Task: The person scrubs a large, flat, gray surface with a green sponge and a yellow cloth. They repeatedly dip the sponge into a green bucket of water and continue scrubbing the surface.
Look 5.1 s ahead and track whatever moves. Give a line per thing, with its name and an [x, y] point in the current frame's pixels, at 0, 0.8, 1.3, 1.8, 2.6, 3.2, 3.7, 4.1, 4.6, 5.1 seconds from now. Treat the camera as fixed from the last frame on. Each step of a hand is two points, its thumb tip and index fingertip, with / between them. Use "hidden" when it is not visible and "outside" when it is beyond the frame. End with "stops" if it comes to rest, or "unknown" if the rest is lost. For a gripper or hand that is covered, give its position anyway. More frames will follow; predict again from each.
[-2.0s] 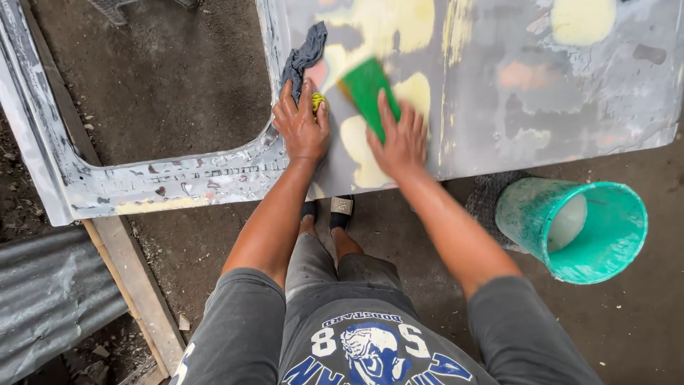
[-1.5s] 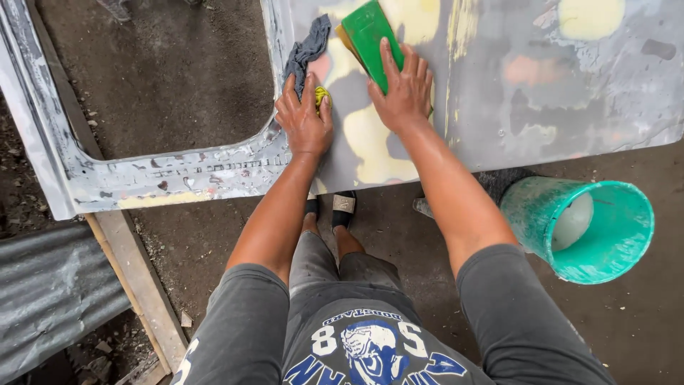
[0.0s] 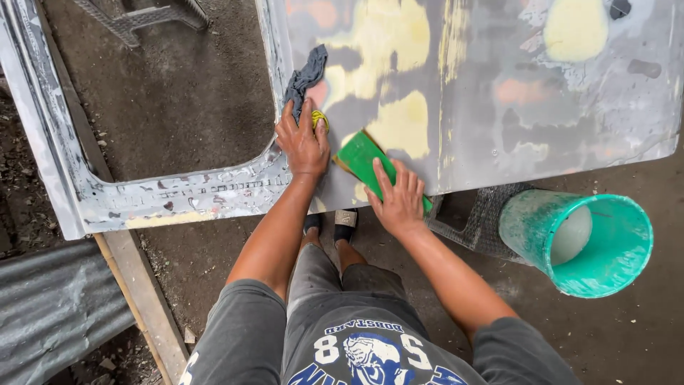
green sanding block: [376, 171] [410, 89] [384, 137] [373, 168] [385, 95] [389, 104] [375, 166] [405, 78] [409, 63] [401, 117]
right hand: [368, 189]/[376, 155] [393, 108]/[416, 74] [376, 158]/[390, 124] [366, 185]/[378, 150] [375, 119]/[382, 80] [380, 128]/[388, 88] [366, 185]/[373, 149] [389, 101]/[409, 60] [391, 89]/[412, 47] [387, 137]/[405, 100]

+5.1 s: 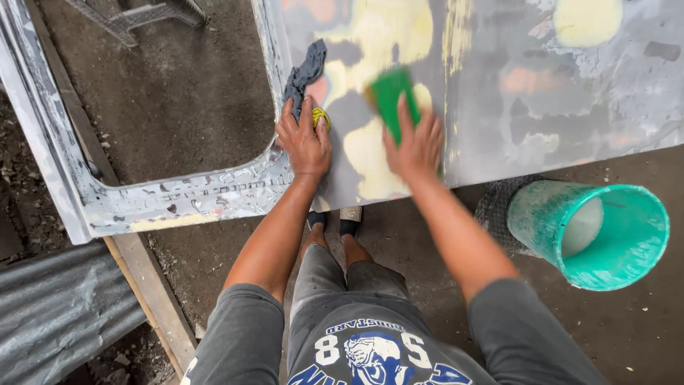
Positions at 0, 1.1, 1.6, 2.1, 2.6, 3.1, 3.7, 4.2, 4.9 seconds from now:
green sanding block: [400, 112] [372, 177] [395, 110] [410, 52] [375, 114] [362, 188] [353, 182] [433, 77] [460, 69]
left hand: [320, 123]/[307, 100] [318, 123]/[305, 101] [320, 123]/[307, 101] [320, 119]/[308, 97] [319, 122]/[308, 100] [315, 121]/[305, 102] [306, 120]/[298, 101] [342, 156]/[331, 117] [418, 130]/[402, 81]
right hand: [387, 134]/[403, 94] [364, 200]/[371, 165] [381, 132]/[399, 94] [392, 72]/[416, 29] [361, 135]/[376, 94] [355, 210]/[360, 174] [343, 198]/[351, 163] [412, 96]/[442, 59] [441, 92]/[464, 49]

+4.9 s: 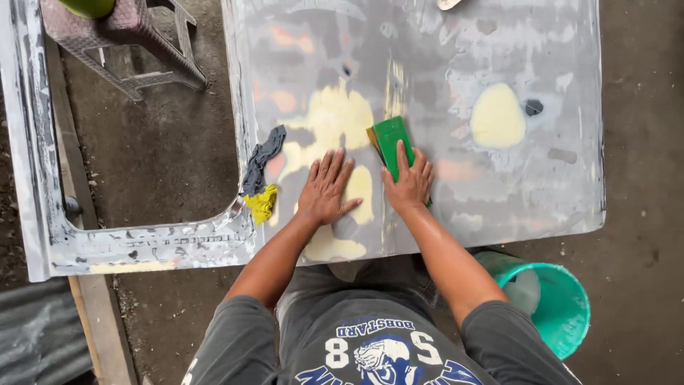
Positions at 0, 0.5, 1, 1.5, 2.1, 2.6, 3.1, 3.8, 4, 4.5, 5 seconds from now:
green sanding block: [398, 154] [398, 154] [397, 153] [397, 154] [399, 155] [398, 153] [398, 158] [408, 166] [406, 164] [406, 167] [390, 169]
left hand: [360, 199]/[349, 159] [369, 132]/[360, 87] [361, 173]/[355, 133] [347, 253]/[352, 214] [326, 239]/[333, 202] [311, 283]/[322, 246] [331, 229]/[345, 200] [372, 186]/[369, 144] [365, 230]/[368, 187] [359, 181]/[370, 149] [324, 251]/[330, 210]
right hand: [383, 170]/[400, 139] [384, 172]/[401, 142] [384, 170]/[401, 140] [384, 171]/[401, 140] [385, 171]/[403, 142] [384, 171]/[402, 141] [381, 172]/[403, 144] [390, 173]/[418, 152] [389, 172]/[417, 151] [388, 176]/[415, 156] [372, 179]/[399, 159]

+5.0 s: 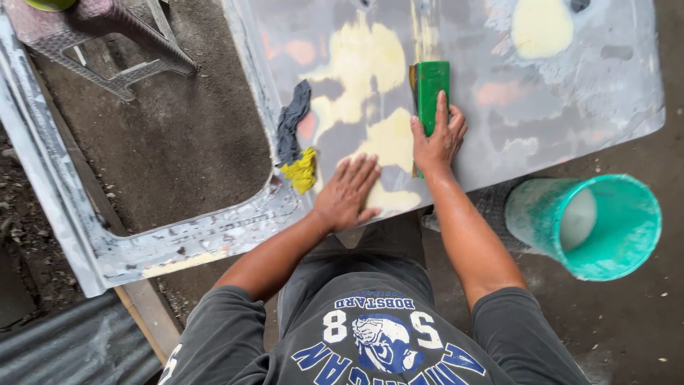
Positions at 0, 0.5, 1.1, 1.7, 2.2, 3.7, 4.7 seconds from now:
green sanding block: [433, 107] [415, 137] [357, 200] [357, 196] [355, 141] [354, 156] [346, 165]
left hand: [380, 210]/[377, 165] [366, 204]/[376, 169] [319, 149]/[303, 123] [312, 155]/[301, 135] stops
right hand: [413, 123]/[443, 93] [395, 152]/[423, 123] [347, 220]/[356, 185] [348, 217]/[355, 184] [345, 164]/[355, 126] [342, 175]/[353, 139] [338, 189]/[348, 152]

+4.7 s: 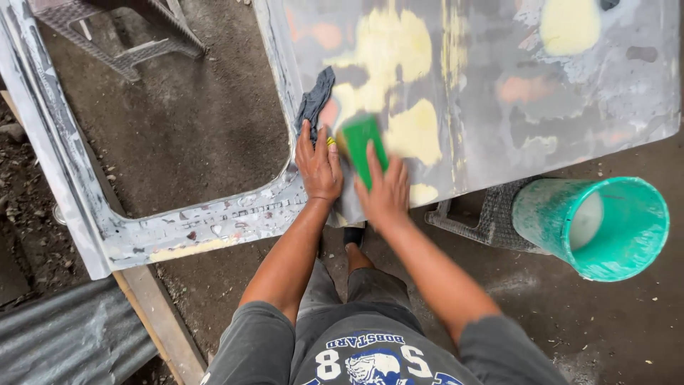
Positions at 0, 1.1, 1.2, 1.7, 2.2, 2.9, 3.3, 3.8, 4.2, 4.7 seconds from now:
green sanding block: [368, 156] [385, 91] [380, 147] [379, 82] [383, 91] [393, 89] [380, 147] [398, 190] [403, 114] [386, 84]
right hand: [358, 180]/[371, 143] [370, 117]/[389, 77] [369, 169]/[383, 131] [363, 106]/[383, 68] [367, 113]/[387, 74] [375, 113]/[398, 75] [368, 166]/[382, 130] [387, 209]/[399, 176] [388, 137]/[409, 100] [370, 110]/[388, 70]

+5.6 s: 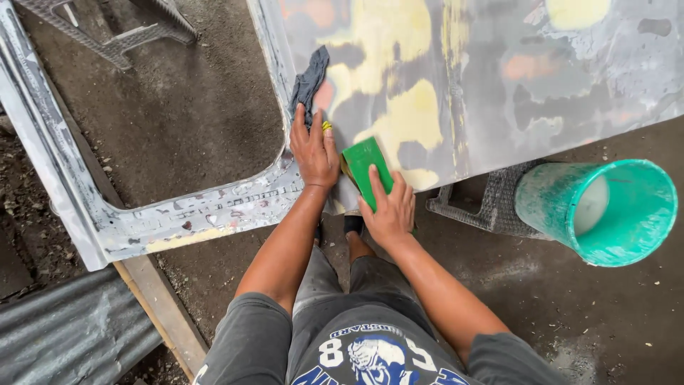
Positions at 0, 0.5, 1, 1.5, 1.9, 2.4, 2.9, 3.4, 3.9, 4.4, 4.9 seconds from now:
green sanding block: [374, 179] [379, 104] [383, 48] [376, 78] [374, 170] [371, 123] [383, 45] [377, 56] [375, 142] [375, 171] [370, 119]
right hand: [361, 201]/[372, 165] [366, 127]/[381, 86] [368, 76]/[385, 31] [363, 101]/[377, 58] [364, 193]/[374, 158] [359, 146]/[371, 104] [368, 72]/[388, 26] [361, 80]/[380, 36] [366, 164]/[376, 126] [364, 194]/[375, 159] [359, 145]/[370, 102]

